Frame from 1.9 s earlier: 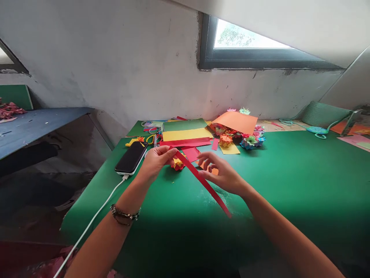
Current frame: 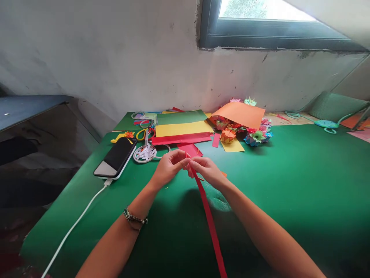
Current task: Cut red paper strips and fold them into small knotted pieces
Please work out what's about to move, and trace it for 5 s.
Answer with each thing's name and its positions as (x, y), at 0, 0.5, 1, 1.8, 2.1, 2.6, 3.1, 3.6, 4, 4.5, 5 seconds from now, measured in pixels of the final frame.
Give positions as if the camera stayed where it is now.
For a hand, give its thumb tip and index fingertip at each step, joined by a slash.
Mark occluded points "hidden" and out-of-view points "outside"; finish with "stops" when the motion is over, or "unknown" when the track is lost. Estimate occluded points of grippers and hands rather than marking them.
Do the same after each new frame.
red paper strip: (208, 211) (204, 214) (200, 215) (190, 217) (190, 218) (203, 215) (201, 193) (207, 201) (202, 202) (207, 189) (201, 180)
left hand: (195, 159)/(188, 159) (192, 159)/(192, 162) (193, 161)/(188, 175) (193, 159)/(193, 169) (193, 157)/(192, 169) (194, 159)/(192, 171) (189, 154)/(187, 169) (193, 159)/(190, 172) (191, 157)/(189, 171) (195, 162)/(192, 175) (191, 157)/(190, 170)
right hand: (188, 161)/(187, 171) (191, 163)/(189, 173) (192, 159)/(203, 169) (194, 158)/(201, 171) (194, 158)/(200, 171) (194, 155)/(198, 169) (196, 155)/(200, 170) (191, 159)/(201, 173) (195, 155)/(203, 171) (196, 154)/(205, 169) (198, 152)/(203, 168)

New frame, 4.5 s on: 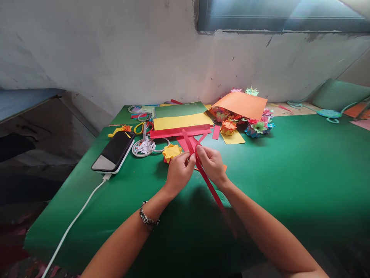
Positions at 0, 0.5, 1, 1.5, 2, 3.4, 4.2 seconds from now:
red paper strip: (207, 181) (201, 172) (203, 178) (194, 174) (196, 176) (196, 173) (197, 167)
curled red paper strip: (187, 141) (180, 141) (182, 138) (185, 137) (177, 149) (176, 149) (175, 147)

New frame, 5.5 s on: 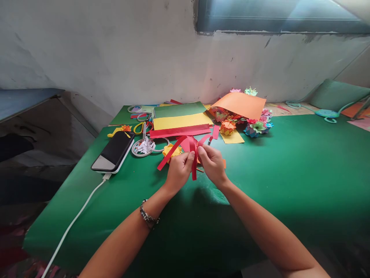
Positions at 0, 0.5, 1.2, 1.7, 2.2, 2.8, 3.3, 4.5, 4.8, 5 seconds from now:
red paper strip: (195, 154) (195, 155) (200, 142) (201, 143) (199, 142) (210, 139) (206, 139) (200, 149) (193, 163) (196, 152)
curled red paper strip: (176, 145) (175, 135) (178, 132) (178, 144) (177, 139) (162, 141) (141, 72) (169, 126) stops
left hand: (194, 152)/(190, 167) (187, 149)/(182, 164) (191, 151)/(186, 164) (195, 152)/(190, 166) (191, 149)/(188, 165) (161, 116)/(161, 133) (144, 100)/(151, 109) (200, 152)/(200, 153) (199, 149)/(198, 156) (197, 150)/(195, 158)
right hand: (198, 147)/(205, 160) (196, 151)/(205, 161) (192, 152)/(202, 162) (196, 146)/(203, 158) (191, 151)/(199, 163) (205, 141)/(209, 153) (202, 143)/(205, 152) (203, 147)/(204, 148) (198, 150)/(197, 151) (197, 149)/(194, 154)

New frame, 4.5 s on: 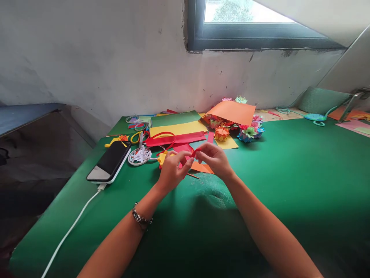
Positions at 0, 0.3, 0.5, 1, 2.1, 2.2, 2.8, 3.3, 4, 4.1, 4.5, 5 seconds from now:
red paper strip: (193, 154) (187, 168) (189, 157) (187, 156) (188, 156) (188, 156) (189, 155) (189, 157) (188, 160) (188, 160) (189, 161) (178, 173)
left hand: (192, 158)/(193, 159) (192, 155)/(192, 162) (190, 156)/(189, 164) (188, 157)/(189, 162) (188, 159)/(189, 163) (188, 159)/(189, 163) (188, 158)/(188, 162) (188, 159)/(188, 162) (191, 160)/(190, 163) (192, 160)/(190, 163) (192, 160)/(190, 168) (189, 156)/(187, 164)
right hand: (195, 153)/(197, 153) (191, 156)/(190, 156) (190, 155)/(187, 160) (186, 159)/(188, 156) (188, 156)/(188, 158) (189, 156)/(188, 159) (190, 154)/(186, 157) (188, 157)/(189, 160) (185, 160)/(193, 162) (184, 160)/(194, 163) (186, 162)/(194, 164) (187, 160)/(185, 159)

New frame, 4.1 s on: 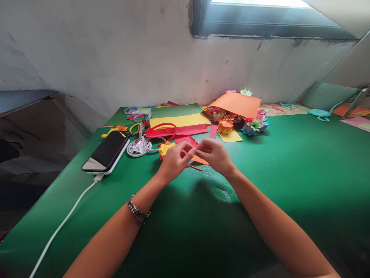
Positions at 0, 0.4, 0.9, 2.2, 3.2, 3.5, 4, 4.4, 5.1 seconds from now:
red paper strip: (193, 150) (194, 151) (182, 163) (181, 164) (193, 147) (194, 147) (193, 148) (194, 151) (178, 167)
right hand: (189, 150)/(199, 154) (190, 153)/(199, 154) (191, 150)/(190, 149) (191, 148)/(190, 150) (195, 147)/(191, 149) (197, 145)/(193, 149) (193, 148)/(196, 151) (189, 152)/(199, 154) (190, 151)/(189, 152)

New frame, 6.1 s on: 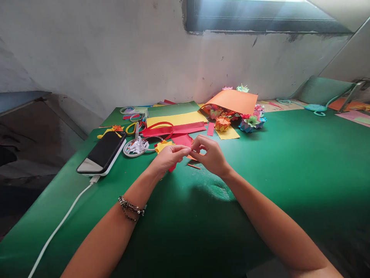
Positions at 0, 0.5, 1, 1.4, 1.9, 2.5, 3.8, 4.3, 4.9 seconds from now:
red paper strip: (174, 166) (174, 165) (176, 166) (177, 166) (184, 166) (173, 167) (190, 154) (174, 168) (174, 167)
right hand: (188, 150)/(194, 154) (187, 149)/(186, 152) (188, 150)/(195, 155) (189, 151)/(198, 155) (189, 149)/(186, 151) (189, 151)/(196, 154) (188, 151)/(198, 156) (188, 151)/(190, 155) (188, 150)/(193, 155)

